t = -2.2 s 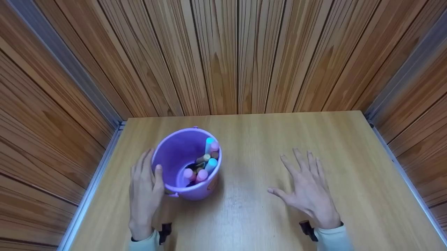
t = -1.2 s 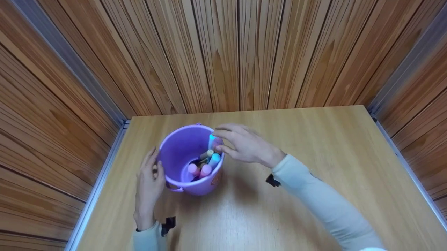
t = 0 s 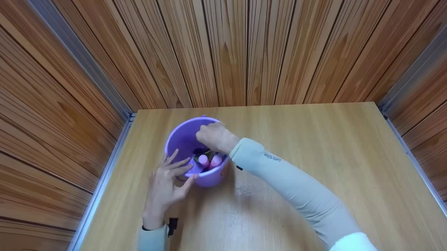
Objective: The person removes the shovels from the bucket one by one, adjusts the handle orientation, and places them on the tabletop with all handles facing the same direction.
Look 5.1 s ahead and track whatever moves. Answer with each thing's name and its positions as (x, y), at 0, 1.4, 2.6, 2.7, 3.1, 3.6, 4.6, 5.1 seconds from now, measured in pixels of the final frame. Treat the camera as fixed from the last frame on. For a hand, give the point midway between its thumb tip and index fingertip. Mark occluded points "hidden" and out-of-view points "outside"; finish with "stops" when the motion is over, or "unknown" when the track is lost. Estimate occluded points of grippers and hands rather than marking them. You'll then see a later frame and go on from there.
dark blue shovel with wooden handle: hidden (237, 120) (258, 139) (257, 141) (252, 150) (247, 158) (249, 163) (248, 164)
right hand: (210, 143) (253, 119) (267, 152) (265, 154) (256, 162) (250, 167) (250, 170) (251, 172)

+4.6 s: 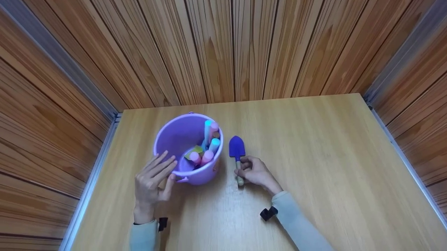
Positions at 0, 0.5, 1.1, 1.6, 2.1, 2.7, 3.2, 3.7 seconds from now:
dark blue shovel with wooden handle: (238, 160) (238, 161) (238, 171) stops
light blue plastic shovel: (207, 135) (207, 135) (207, 135) (207, 135) (207, 130) (208, 125) (204, 127) (197, 128)
right hand: (241, 166) (242, 168) (236, 139) (207, 124) (201, 135) (205, 141) (207, 134) (203, 126)

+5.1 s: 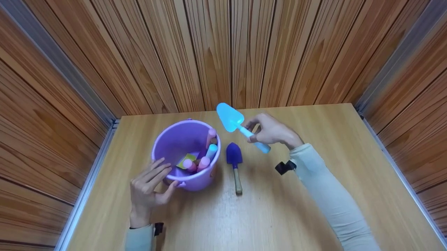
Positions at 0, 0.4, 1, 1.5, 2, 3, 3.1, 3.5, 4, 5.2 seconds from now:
light blue plastic shovel: (242, 129) (249, 137) (252, 148) (252, 155) (253, 161) (253, 162) (253, 162) (253, 162) (248, 154) (248, 154)
right hand: (249, 135) (252, 146) (255, 158) (257, 164) (257, 167) (256, 169) (256, 170) (256, 170) (250, 152) (200, 144)

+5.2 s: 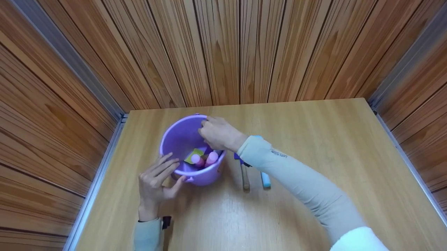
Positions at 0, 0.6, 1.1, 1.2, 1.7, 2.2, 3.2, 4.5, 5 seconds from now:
purple shovel with pink handle: hidden hidden hidden hidden (207, 135) (212, 119) (250, 125) (274, 145) (281, 145)
right hand: (208, 139) (211, 146) (212, 142) (213, 141) (213, 132) (219, 122) (256, 131) (276, 153) (282, 150)

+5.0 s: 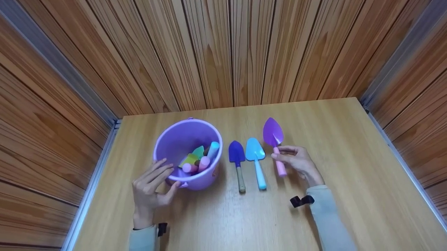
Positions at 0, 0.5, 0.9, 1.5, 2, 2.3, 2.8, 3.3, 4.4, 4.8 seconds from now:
purple shovel with pink handle: (275, 146) (275, 150) (275, 153) (274, 159) (274, 160) (275, 160) (274, 155) stops
right hand: (277, 152) (279, 153) (279, 157) (278, 162) (278, 166) (279, 165) (274, 155) (240, 130) (205, 155) (203, 151)

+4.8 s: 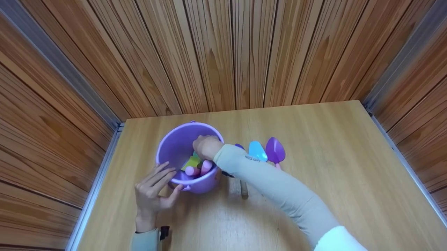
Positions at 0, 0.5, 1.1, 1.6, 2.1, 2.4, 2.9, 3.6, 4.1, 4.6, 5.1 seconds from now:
green shovel with wooden handle: (197, 154) (199, 147) (201, 139) (213, 135) (237, 132) (249, 137) (272, 143) (288, 152) (290, 156) (293, 159) (294, 160)
right hand: (205, 154) (206, 148) (209, 141) (223, 140) (245, 140) (255, 144) (277, 150) (291, 158) (294, 163) (296, 165) (297, 166)

